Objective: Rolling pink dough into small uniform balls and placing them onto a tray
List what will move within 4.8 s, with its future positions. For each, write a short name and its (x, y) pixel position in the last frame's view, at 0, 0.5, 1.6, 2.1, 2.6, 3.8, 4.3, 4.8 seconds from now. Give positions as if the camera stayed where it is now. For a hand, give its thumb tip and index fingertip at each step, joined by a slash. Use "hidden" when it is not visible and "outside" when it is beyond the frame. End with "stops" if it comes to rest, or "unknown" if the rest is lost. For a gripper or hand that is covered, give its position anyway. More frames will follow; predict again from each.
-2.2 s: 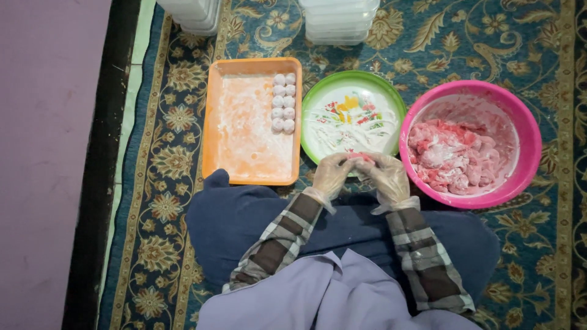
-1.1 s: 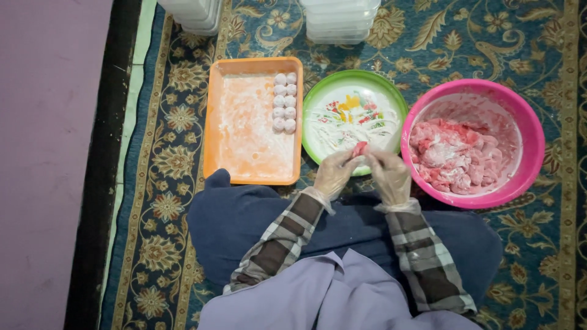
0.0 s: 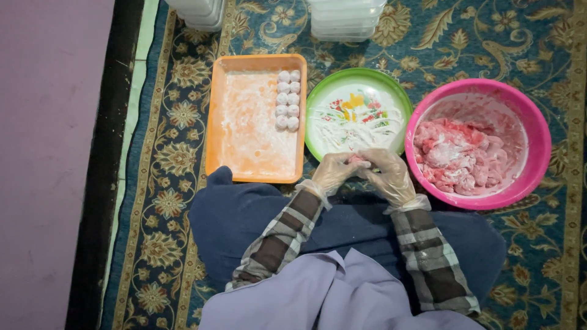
small piece of pink dough: (355, 159) (367, 159) (358, 149) (363, 158) (369, 156) (367, 151) (361, 154) (366, 163)
left hand: (367, 166)/(365, 160) (362, 159)/(367, 155) (366, 158)/(364, 153) (365, 161)/(366, 154) (363, 161)/(366, 156) (359, 149)/(368, 151) (364, 160)/(361, 153) (368, 165)/(363, 160)
right hand: (353, 167)/(357, 151) (370, 160)/(375, 154) (364, 162)/(362, 150) (362, 172)/(367, 147) (370, 159)/(377, 152) (370, 160)/(367, 146) (365, 172)/(375, 143) (363, 169)/(364, 158)

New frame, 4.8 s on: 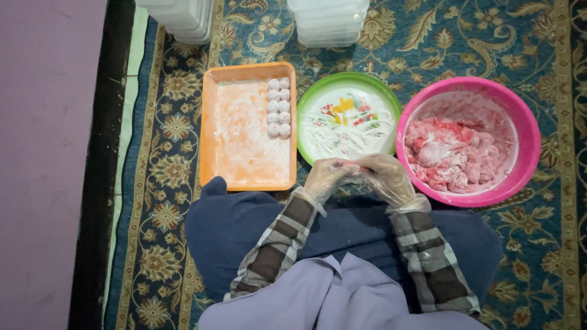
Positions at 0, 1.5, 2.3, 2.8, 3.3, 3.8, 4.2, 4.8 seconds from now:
small piece of pink dough: (356, 166) (344, 154) (356, 163) (364, 162) (365, 158) (347, 154) (349, 165) (363, 161)
left hand: (358, 168)/(354, 163) (353, 157)/(348, 151) (361, 164)/(357, 161) (356, 160)/(351, 157) (353, 158)/(348, 154) (357, 158)/(352, 151) (363, 169)/(359, 161) (356, 159)/(355, 157)
right hand: (354, 172)/(354, 162) (356, 170)/(351, 146) (357, 172)/(357, 159) (371, 163)/(378, 153) (375, 161)/(382, 151) (357, 169)/(357, 148) (348, 172)/(349, 157) (373, 162)/(376, 154)

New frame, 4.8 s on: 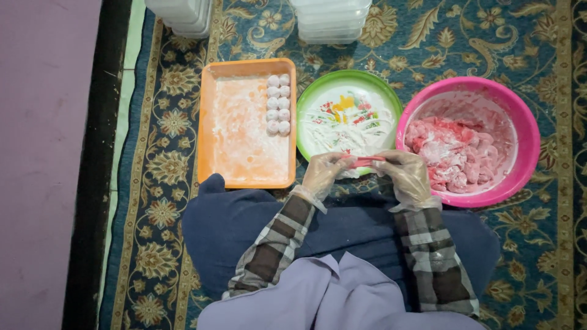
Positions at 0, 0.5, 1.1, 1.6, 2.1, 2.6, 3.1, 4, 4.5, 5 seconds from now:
small piece of pink dough: (363, 160) (366, 155) (347, 146) (353, 161) (357, 159) (361, 155) (362, 149) (349, 160) (358, 159) (362, 158)
left hand: (357, 158)/(355, 156) (346, 152)/(344, 150) (356, 154)/(350, 145) (357, 161)/(354, 158) (356, 158)/(352, 157) (347, 154)/(342, 152) (351, 152)/(347, 148) (357, 162)/(350, 157) (351, 157)/(345, 155) (345, 155)/(341, 154)
right hand: (373, 161)/(377, 154) (383, 157)/(390, 150) (357, 163)/(352, 145) (350, 168)/(350, 146) (363, 163)/(365, 153) (376, 158)/(381, 148) (374, 156)/(379, 142) (352, 168)/(350, 148) (364, 162)/(367, 152) (375, 158)/(379, 150)

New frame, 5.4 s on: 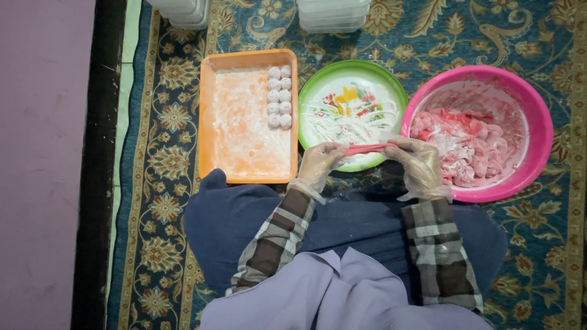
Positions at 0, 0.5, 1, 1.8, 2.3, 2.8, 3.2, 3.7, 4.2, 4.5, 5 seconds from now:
small piece of pink dough: (367, 148) (347, 144) (352, 156) (361, 153) (366, 150) (365, 146) (345, 145) (353, 155) (359, 157) (362, 154) (363, 150)
left hand: (346, 148)/(343, 145) (358, 150)/(348, 145) (362, 156)/(359, 153) (352, 151)/(347, 149) (348, 148)/(343, 145) (347, 147)/(342, 144) (359, 151)/(349, 143) (359, 156)/(354, 150) (354, 156)/(348, 151) (351, 155)/(345, 150) (347, 149)/(342, 145)
right hand: (381, 149)/(388, 140) (359, 166)/(354, 138) (355, 164)/(354, 144) (373, 154)/(378, 144) (382, 148)/(387, 141) (379, 150)/(384, 139) (356, 168)/(352, 142) (353, 166)/(354, 146) (367, 157)/(370, 147) (376, 153)/(380, 144) (375, 150)/(382, 141)

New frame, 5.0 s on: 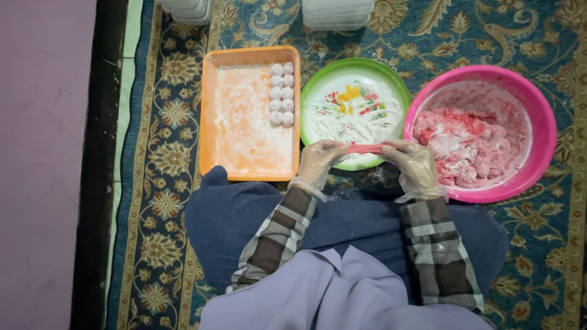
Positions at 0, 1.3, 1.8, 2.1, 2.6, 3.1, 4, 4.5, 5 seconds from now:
small piece of pink dough: (365, 148) (361, 156) (363, 152) (367, 150) (365, 145) (349, 143) (362, 153) (367, 148) (360, 140)
left hand: (349, 148)/(344, 144) (361, 155)/(357, 153) (355, 150)/(350, 148) (353, 149)/(348, 147) (350, 145)/(349, 143) (358, 149)/(350, 142) (355, 151)/(351, 147) (349, 145)/(345, 142) (349, 147)/(355, 141)
right hand: (377, 149)/(385, 141) (360, 163)/(363, 152) (375, 152)/(381, 142) (382, 149)/(388, 140) (379, 149)/(383, 136) (357, 163)/(357, 140) (370, 156)/(375, 146) (386, 148)/(391, 139) (371, 157)/(370, 138)

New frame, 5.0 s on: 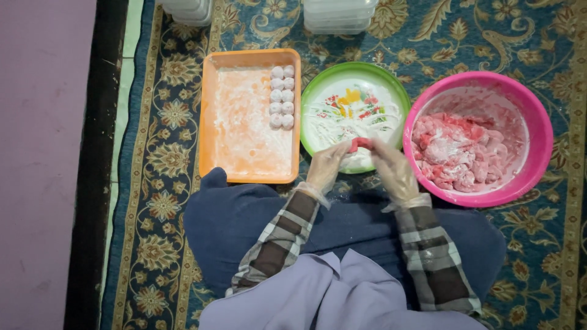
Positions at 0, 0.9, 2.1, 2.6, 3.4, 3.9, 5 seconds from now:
small piece of pink dough: (360, 143) (360, 155) (368, 150) (362, 144) (360, 153) (362, 156) (368, 146)
left hand: (350, 150)/(355, 144) (364, 158)/(357, 153) (352, 151)/(344, 147) (349, 145)/(351, 143) (356, 154)/(354, 148) (363, 158)/(357, 153) (354, 147)/(350, 143)
right hand: (372, 160)/(371, 141) (359, 162)/(361, 148) (388, 149)/(393, 141) (375, 157)/(377, 140) (358, 162)/(365, 139) (361, 165)/(364, 149) (383, 150)/(390, 138)

